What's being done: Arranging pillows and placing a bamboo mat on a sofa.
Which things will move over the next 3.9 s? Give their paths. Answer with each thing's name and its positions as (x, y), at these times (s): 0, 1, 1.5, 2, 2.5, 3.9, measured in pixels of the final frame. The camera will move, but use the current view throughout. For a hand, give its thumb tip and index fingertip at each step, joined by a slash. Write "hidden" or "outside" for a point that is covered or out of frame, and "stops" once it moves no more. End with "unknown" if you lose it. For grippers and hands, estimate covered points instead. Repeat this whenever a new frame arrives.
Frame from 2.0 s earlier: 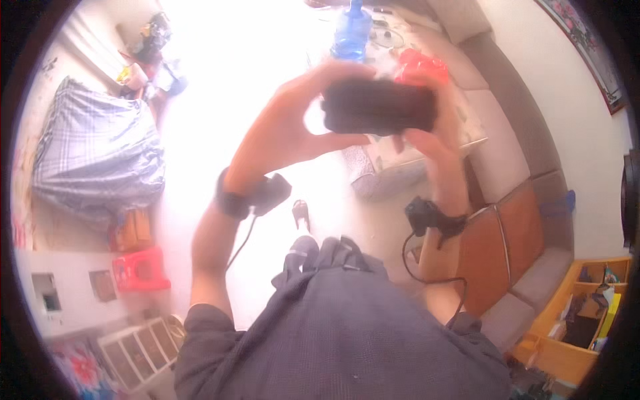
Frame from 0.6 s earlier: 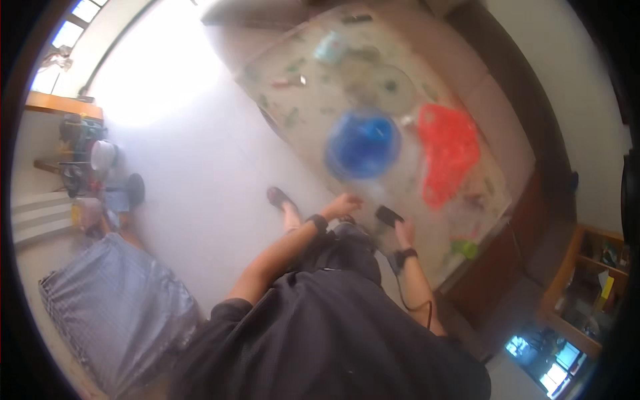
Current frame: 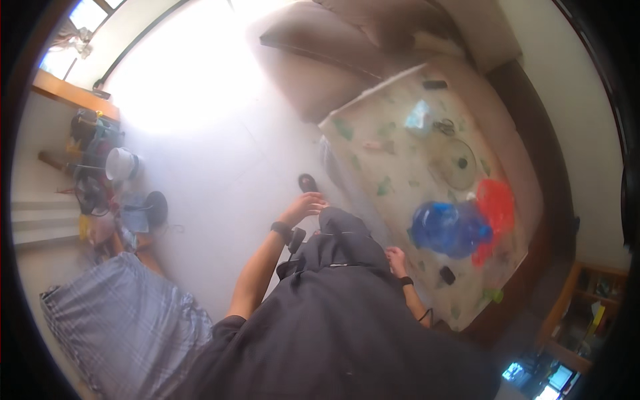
left hand: (319, 208)/(326, 205) (167, 15)/(172, 13) outside outside outside outside
right hand: (392, 258)/(390, 255) (202, 1)/outside outside outside outside outside

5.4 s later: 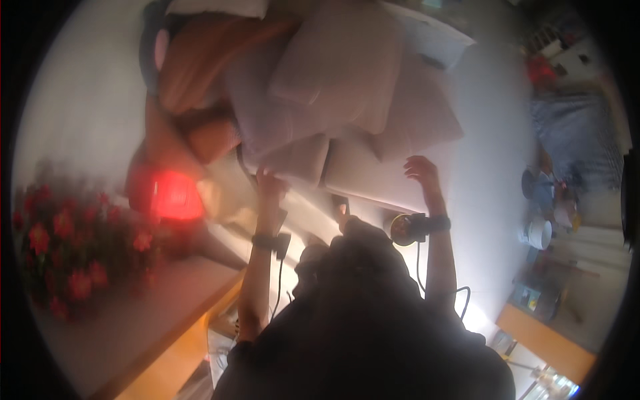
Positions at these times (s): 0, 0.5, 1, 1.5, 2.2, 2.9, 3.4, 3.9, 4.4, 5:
large gray-brown sofa cushion: (340, 65) (340, 65) (349, 79) (371, 77) (305, 114) (310, 114) (370, 126) (380, 174) (385, 187) (368, 216)
left hand: (282, 180)/(280, 167) (304, 157)/(298, 141) (291, 108)/(271, 90) (302, 97)/(301, 91) (224, 144)/(225, 135) (270, 107)/(237, 71) (270, 128)/(268, 80) (347, 141)/(370, 100) (353, 193)/(353, 169) (343, 240)/(339, 237)
right hand: (414, 165)/(408, 160) (387, 134)/(380, 134) (318, 79)/(312, 68) (323, 64)/(301, 58) (352, 60)/(330, 40) (289, 47)/(307, 52) (376, 63)/(390, 86) (429, 148)/(426, 165) (400, 183)/(402, 184) (395, 257)/(394, 244)

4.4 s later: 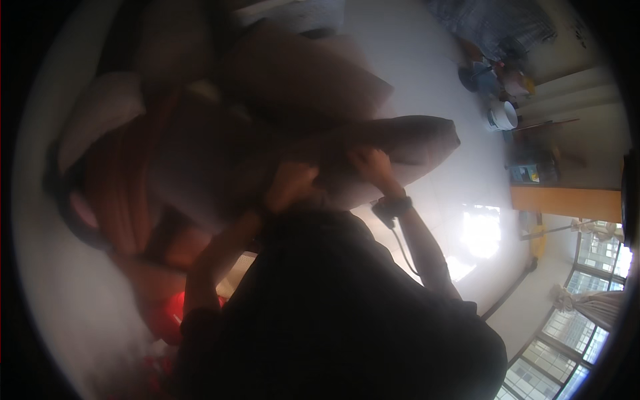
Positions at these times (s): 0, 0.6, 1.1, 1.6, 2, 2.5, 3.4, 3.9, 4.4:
large gray-brown sofa cushion: (345, 160) (367, 195) (388, 251) (445, 274) (505, 287) (539, 258) (554, 135) (536, 69) (492, 2)
left hand: (324, 192)/(310, 173) (345, 232)/(340, 232) (370, 283)/(359, 279) (409, 287)/(404, 281) (494, 281)/(494, 267) (543, 246)/(548, 234) (547, 124)/(544, 113) (529, 67)/(523, 58) (491, 7)/(484, 2)
right hand: (354, 156)/(356, 154) (394, 211)/(386, 201) (412, 259)/(407, 257) (453, 280)/(450, 277) (515, 282)/(517, 277) (548, 263)/(551, 253) (561, 148)/(559, 140) (544, 74)/(538, 68) (505, 17)/(499, 15)

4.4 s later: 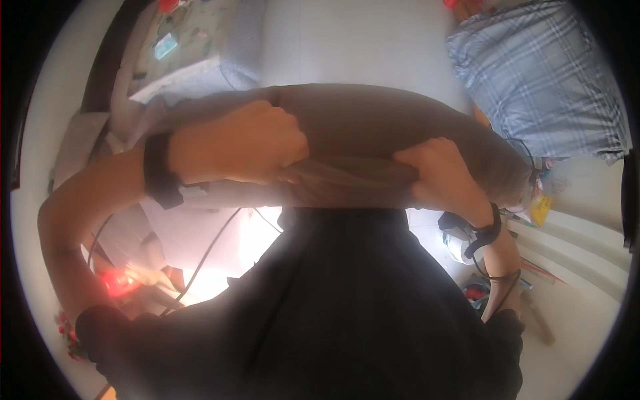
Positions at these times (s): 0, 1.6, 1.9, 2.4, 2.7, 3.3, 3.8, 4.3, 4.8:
large gray-brown sofa cushion: (335, 145) outside outside outside hidden hidden hidden hidden hidden
left hand: (290, 178)/(276, 158) outside outside outside outside outside outside outside outside
right hand: (420, 176)/(403, 164) outside outside outside outside unknown

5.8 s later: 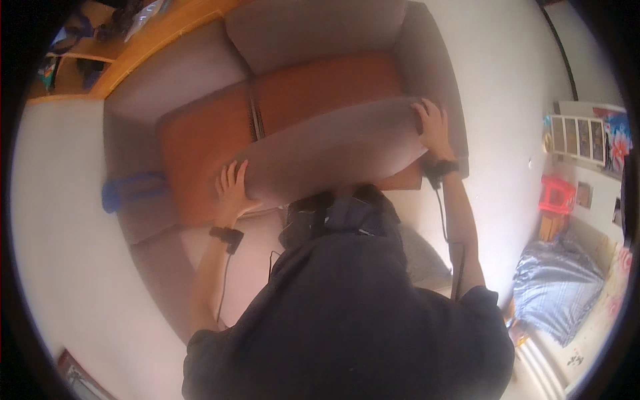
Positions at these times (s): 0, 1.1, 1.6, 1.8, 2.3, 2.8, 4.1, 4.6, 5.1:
large gray-brown sofa cushion: (332, 152) (325, 57) (344, 73) (344, 73) (344, 73) (344, 73) (344, 73) hidden hidden
left hand: (261, 201)/(248, 163) (288, 79)/(292, 57) (304, 176)/(309, 169) (280, 190)/(283, 184) (314, 225)/(324, 215) (367, 205)/(375, 203) (525, 239)/(529, 237) (538, 261)/(538, 266) (540, 277)/(539, 282)
right hand: (424, 126)/(415, 108) (409, 52)/(406, 38) (398, 113)/(395, 99) (401, 143)/(396, 133) (420, 214)/(418, 207) (444, 227)/(443, 220) (504, 279)/(514, 276) (504, 288)/(511, 290) (502, 294)/(506, 296)

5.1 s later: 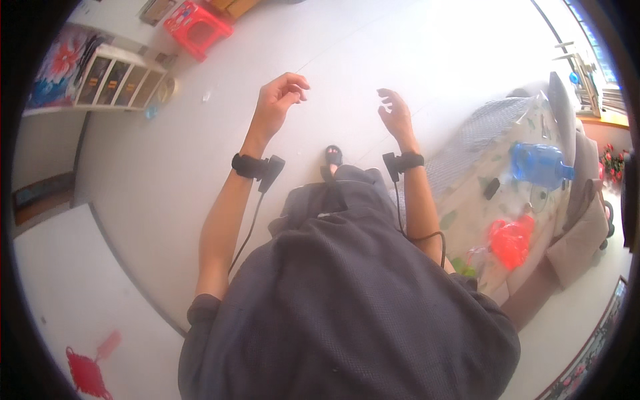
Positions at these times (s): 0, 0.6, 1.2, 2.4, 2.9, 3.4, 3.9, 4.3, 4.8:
left hand: (296, 96)/(307, 88) (340, 23)/(353, 19) outside outside outside outside outside outside outside
right hand: (383, 109)/(381, 93) (387, 71)/(390, 57) (407, 9)/(410, 3) outside outside outside outside outside/(528, 1) outside

